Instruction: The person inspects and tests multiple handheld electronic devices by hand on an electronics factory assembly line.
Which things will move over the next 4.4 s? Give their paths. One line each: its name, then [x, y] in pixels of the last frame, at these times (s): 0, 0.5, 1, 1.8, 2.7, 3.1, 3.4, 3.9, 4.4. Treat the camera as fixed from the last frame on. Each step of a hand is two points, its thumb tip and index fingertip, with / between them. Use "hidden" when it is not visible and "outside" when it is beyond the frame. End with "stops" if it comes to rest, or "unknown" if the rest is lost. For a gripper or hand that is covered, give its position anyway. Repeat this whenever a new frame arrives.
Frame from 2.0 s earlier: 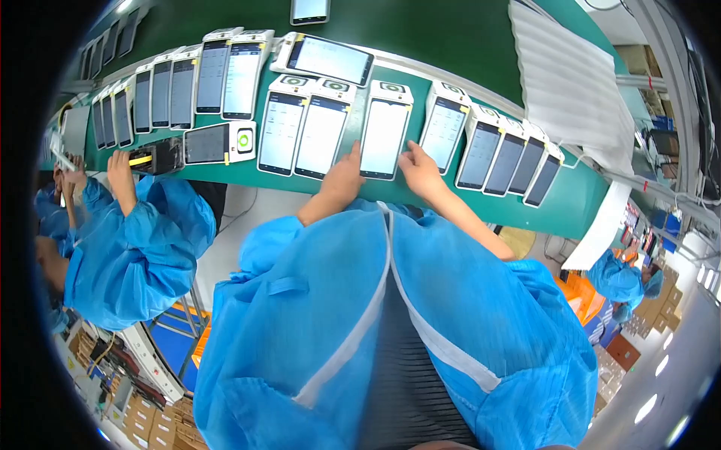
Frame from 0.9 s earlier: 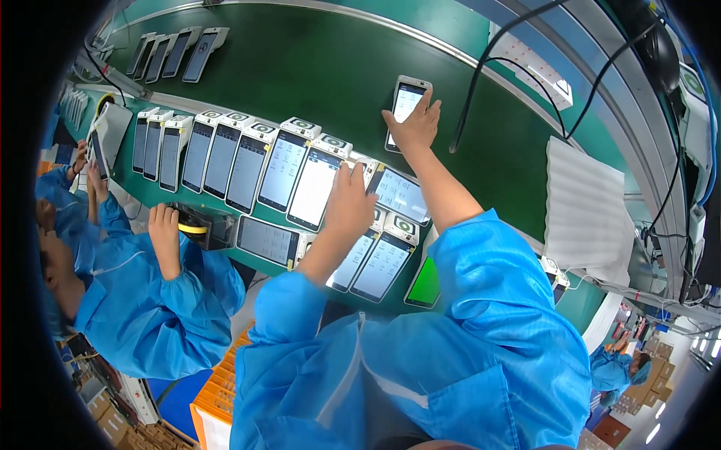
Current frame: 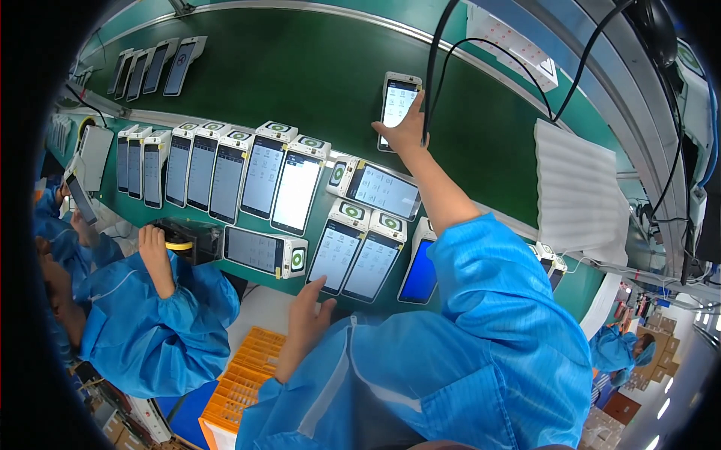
white handheld payment terminal: [399, 110] [409, 112] [416, 116] [423, 123] [446, 132] stops
left hand: [330, 301]/[323, 278] [338, 302]/[335, 277] [352, 306]/[349, 282] [329, 338]/[323, 319] [300, 364]/[299, 368] [303, 365]/[298, 367] [303, 355]/[303, 360] [305, 351]/[305, 358] [306, 348]/[306, 355]
right hand: [378, 128]/[424, 93] [386, 128]/[432, 95] [400, 152]/[444, 117] [410, 164]/[441, 119] [405, 140]/[440, 103] [410, 135]/[435, 104] [418, 133]/[451, 104] [450, 166]/[483, 140] [447, 170]/[467, 145]

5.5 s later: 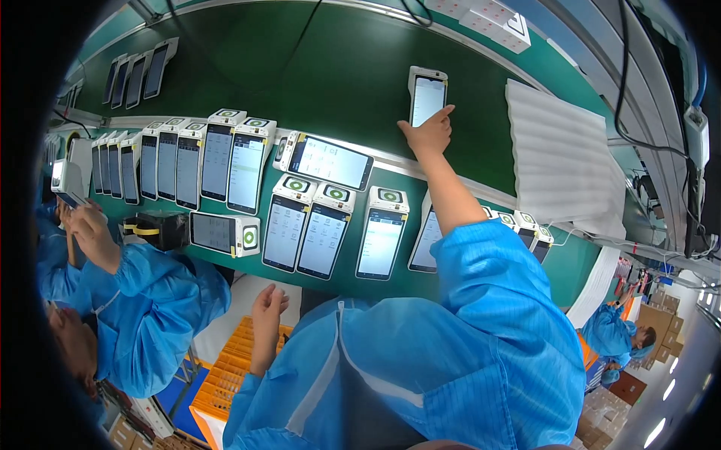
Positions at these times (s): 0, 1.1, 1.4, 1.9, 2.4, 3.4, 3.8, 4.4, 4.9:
white handheld payment terminal: [427, 101] [491, 216] [470, 221] outside outside outside outside outside outside
white handheld payment terminal: [382, 234] [383, 220] [379, 243] outside outside outside outside outside outside
left hand: [276, 291]/[277, 287] [391, 251]/[350, 226] [409, 265]/[378, 250] outside outside outside outside outside outside
right hand: [400, 125]/[451, 105] [464, 246]/[499, 214] [465, 239]/[462, 219] outside outside outside outside outside outside/[342, 437]

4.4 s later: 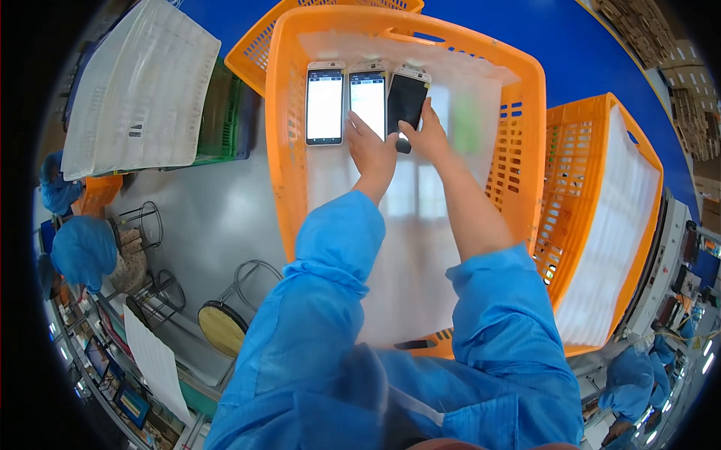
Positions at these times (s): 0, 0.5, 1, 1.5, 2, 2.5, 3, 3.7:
left hand: [395, 137]/[348, 115] [409, 195]/[396, 145] [443, 358]/[491, 345] outside outside outside outside outside
right hand: [400, 124]/[432, 97] [453, 329]/[458, 315] outside/[319, 444] outside outside outside outside outside

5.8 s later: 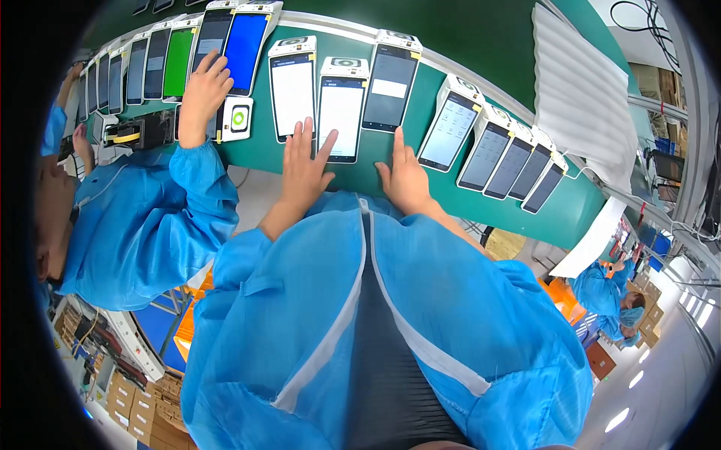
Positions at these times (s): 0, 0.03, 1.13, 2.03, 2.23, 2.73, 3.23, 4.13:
right hand: [381, 166]/[403, 129] [380, 167]/[403, 129] [379, 166]/[404, 127] [379, 168]/[402, 129] [380, 168]/[403, 128] [378, 152]/[402, 112] [397, 98]/[418, 70] [380, 82]/[388, 57]

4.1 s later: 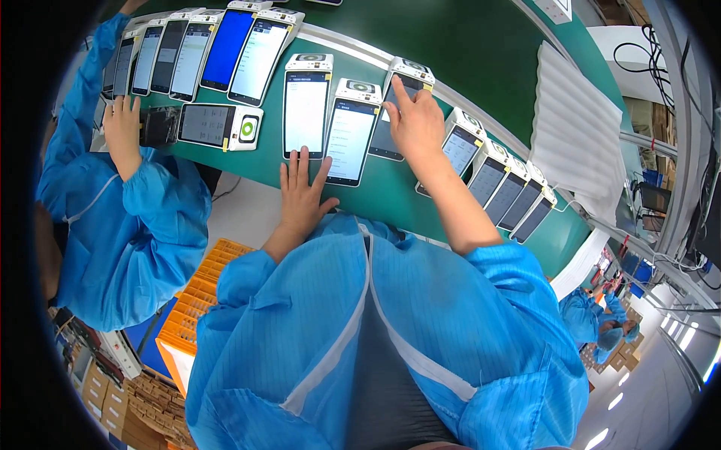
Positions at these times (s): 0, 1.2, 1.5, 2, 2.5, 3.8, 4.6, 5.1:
right hand: [388, 107]/[398, 83] [378, 160]/[394, 126] [375, 170]/[391, 134] [386, 162]/[416, 132] [386, 160]/[415, 128] [390, 138]/[410, 106] [385, 128]/[398, 96] [392, 136]/[420, 102]

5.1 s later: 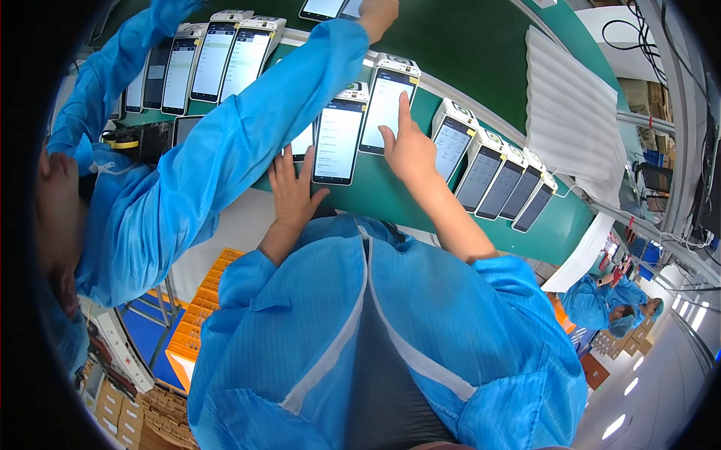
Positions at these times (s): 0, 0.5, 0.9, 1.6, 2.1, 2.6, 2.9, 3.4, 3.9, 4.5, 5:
white handheld payment terminal: [390, 105] [390, 105] [390, 105] [390, 105] [390, 105] [390, 105] [390, 105] [390, 105] [390, 105] [387, 105] [413, 88]
right hand: [383, 133]/[408, 96] [398, 139]/[428, 104] [386, 150]/[412, 116] [388, 156]/[418, 122] [383, 159]/[414, 125] [380, 157]/[403, 122] [382, 162]/[405, 127] [381, 177]/[399, 144] [381, 164]/[413, 134] [411, 94]/[390, 97] [436, 74]/[417, 75]

